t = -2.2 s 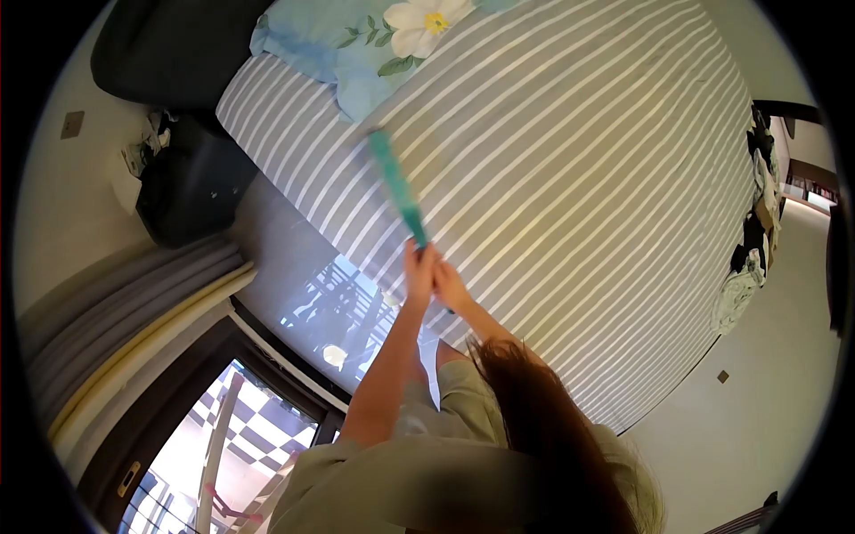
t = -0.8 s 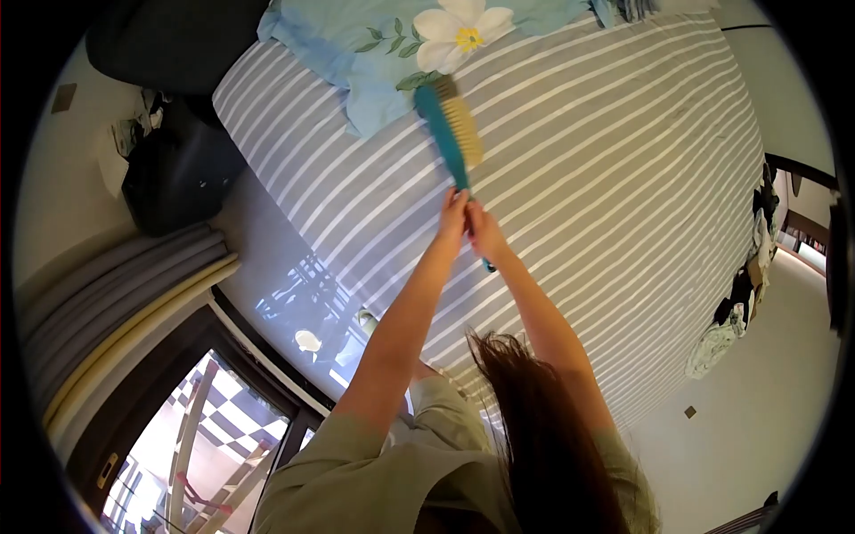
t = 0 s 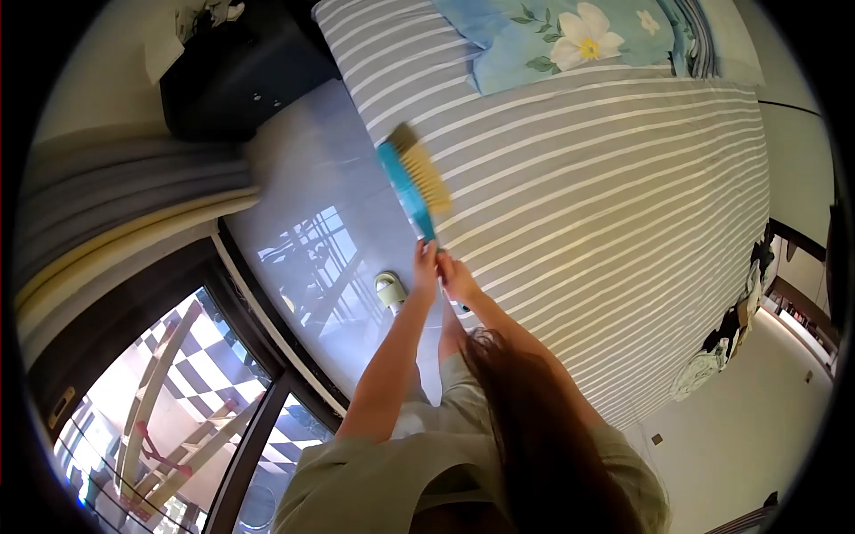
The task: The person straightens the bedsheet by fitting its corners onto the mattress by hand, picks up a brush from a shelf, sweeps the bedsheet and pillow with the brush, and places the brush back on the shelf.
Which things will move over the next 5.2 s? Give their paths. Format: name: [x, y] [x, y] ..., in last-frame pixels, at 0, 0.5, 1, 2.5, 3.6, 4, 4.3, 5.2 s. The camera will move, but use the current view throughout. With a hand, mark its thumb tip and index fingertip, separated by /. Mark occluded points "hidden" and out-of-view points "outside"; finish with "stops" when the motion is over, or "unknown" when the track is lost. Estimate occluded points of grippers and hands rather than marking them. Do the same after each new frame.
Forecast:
teal bed brush: [415, 211] [432, 243] [620, 266] [694, 261] [606, 207] [625, 220] [503, 205] [356, 229]
left hand: [432, 242]/[434, 241] [441, 279]/[442, 279] [603, 291]/[603, 284] [685, 268]/[682, 264] [613, 234]/[610, 239] [617, 239]/[612, 239] [510, 236]/[510, 238] [372, 253]/[375, 255]
right hand: [439, 256]/[434, 267] [443, 303]/[434, 297] [592, 295]/[582, 298] [683, 271]/[672, 266] [613, 250]/[594, 258] [616, 253]/[601, 260] [518, 251]/[503, 265] [394, 267]/[394, 295]

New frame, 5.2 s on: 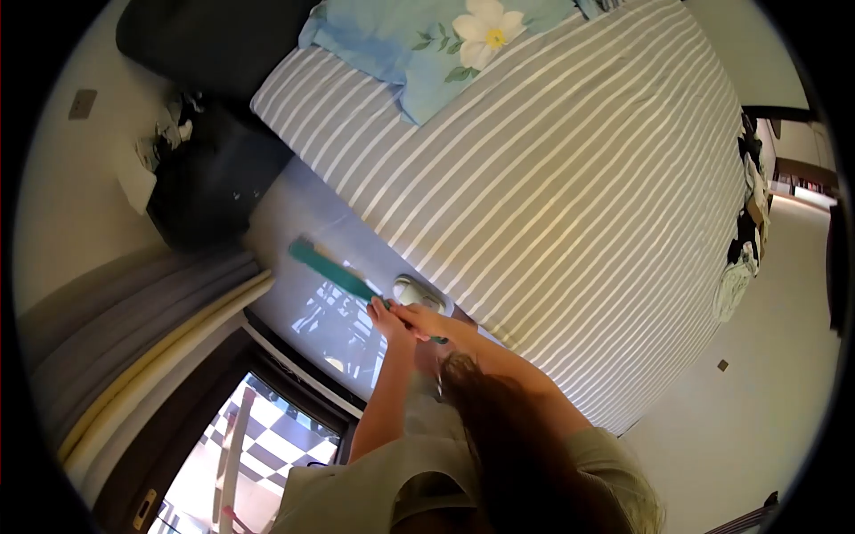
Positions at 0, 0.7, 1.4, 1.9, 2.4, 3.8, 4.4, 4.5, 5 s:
teal bed brush: [354, 284] [583, 150] [613, 82] [601, 77] [501, 142] [342, 213] [322, 257] [325, 280] [291, 297]
left hand: [374, 299]/[379, 298] [579, 168]/[581, 174] [609, 95]/[610, 101] [609, 94]/[608, 96] [532, 161]/[529, 162] [369, 220]/[371, 224] [345, 257]/[348, 262] [348, 284]/[353, 288] [314, 322]/[317, 326]
right hand: [394, 304]/[404, 327] [570, 185]/[562, 182] [611, 103]/[600, 115] [614, 104]/[609, 121] [542, 170]/[543, 190] [381, 231]/[390, 254] [352, 268]/[361, 285] [351, 295]/[357, 304] [323, 346]/[327, 348]

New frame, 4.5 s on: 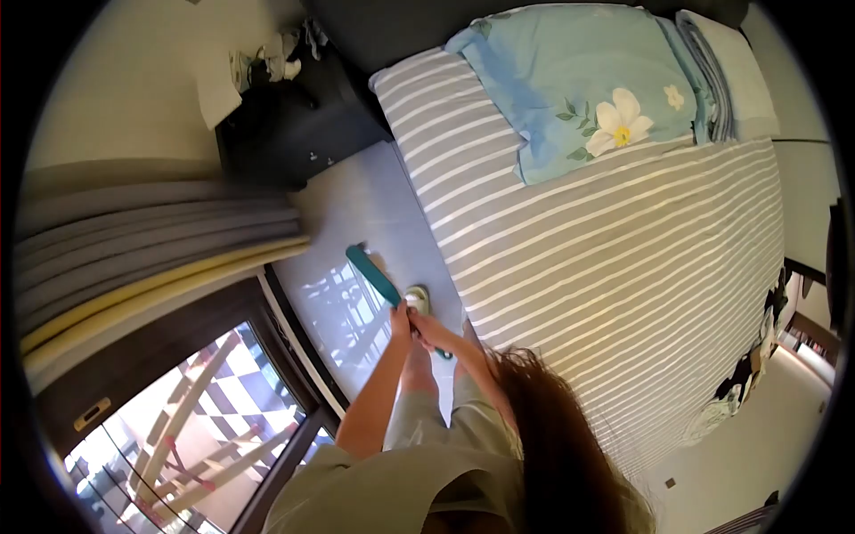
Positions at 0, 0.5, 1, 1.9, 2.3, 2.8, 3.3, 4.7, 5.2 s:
teal bed brush: [385, 287] [359, 299] [259, 318] [214, 182] [289, 336] [439, 531] outside outside outside
left hand: [403, 299]/[406, 305] [376, 333]/[375, 336] [289, 347]/[293, 349] [225, 240]/[235, 242] [278, 381]/[286, 374] [406, 532]/[408, 524] outside outside outside
right hand: [408, 314]/[407, 322] [370, 355]/[371, 357] [297, 376]/[307, 361] [234, 281]/[246, 270] [265, 378]/[273, 372] [377, 520]/[377, 515] outside outside outside

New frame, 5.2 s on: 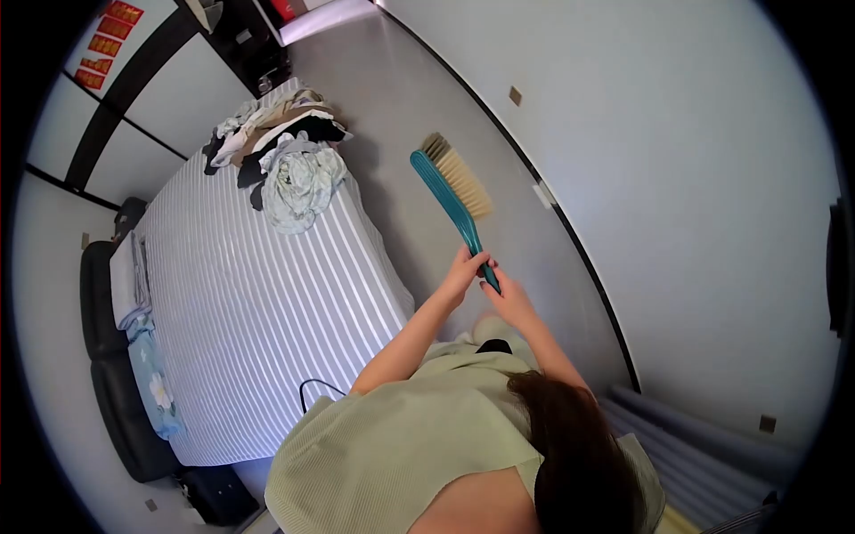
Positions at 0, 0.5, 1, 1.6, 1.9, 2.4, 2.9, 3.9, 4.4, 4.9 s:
teal bed brush: [462, 218] [405, 91] [343, 41] [322, 9] [306, 2] [274, 4] [270, 11] [251, 39] stops
left hand: [487, 254]/[484, 253] [431, 90]/[430, 93] [355, 31]/[354, 31] outside outside outside/[276, 0] [267, 12]/[263, 12] [249, 41]/[248, 42] [251, 37]/[247, 38] [247, 17]/[240, 20]
right hand: [486, 285]/[488, 271] [440, 107]/[438, 103] [360, 41]/[360, 43] outside outside outside/[274, 1] [264, 12]/[267, 13] [246, 38]/[248, 39] [249, 35]/[248, 37] [248, 13]/[246, 16]

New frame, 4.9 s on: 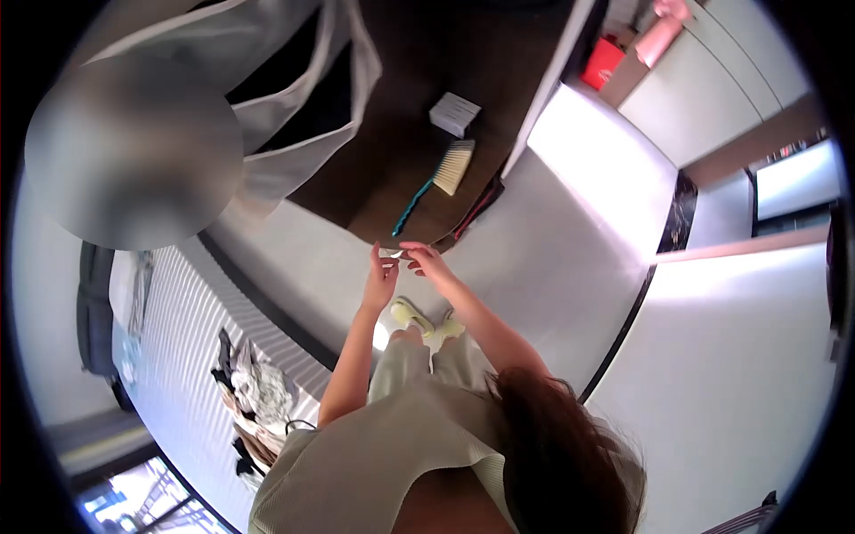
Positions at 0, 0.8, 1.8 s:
left hand: [394, 268]/[378, 243] [270, 363]/[263, 350] [213, 287]/[212, 275]
right hand: [411, 252]/[402, 245] [295, 326]/[289, 322] [229, 228]/[234, 201]

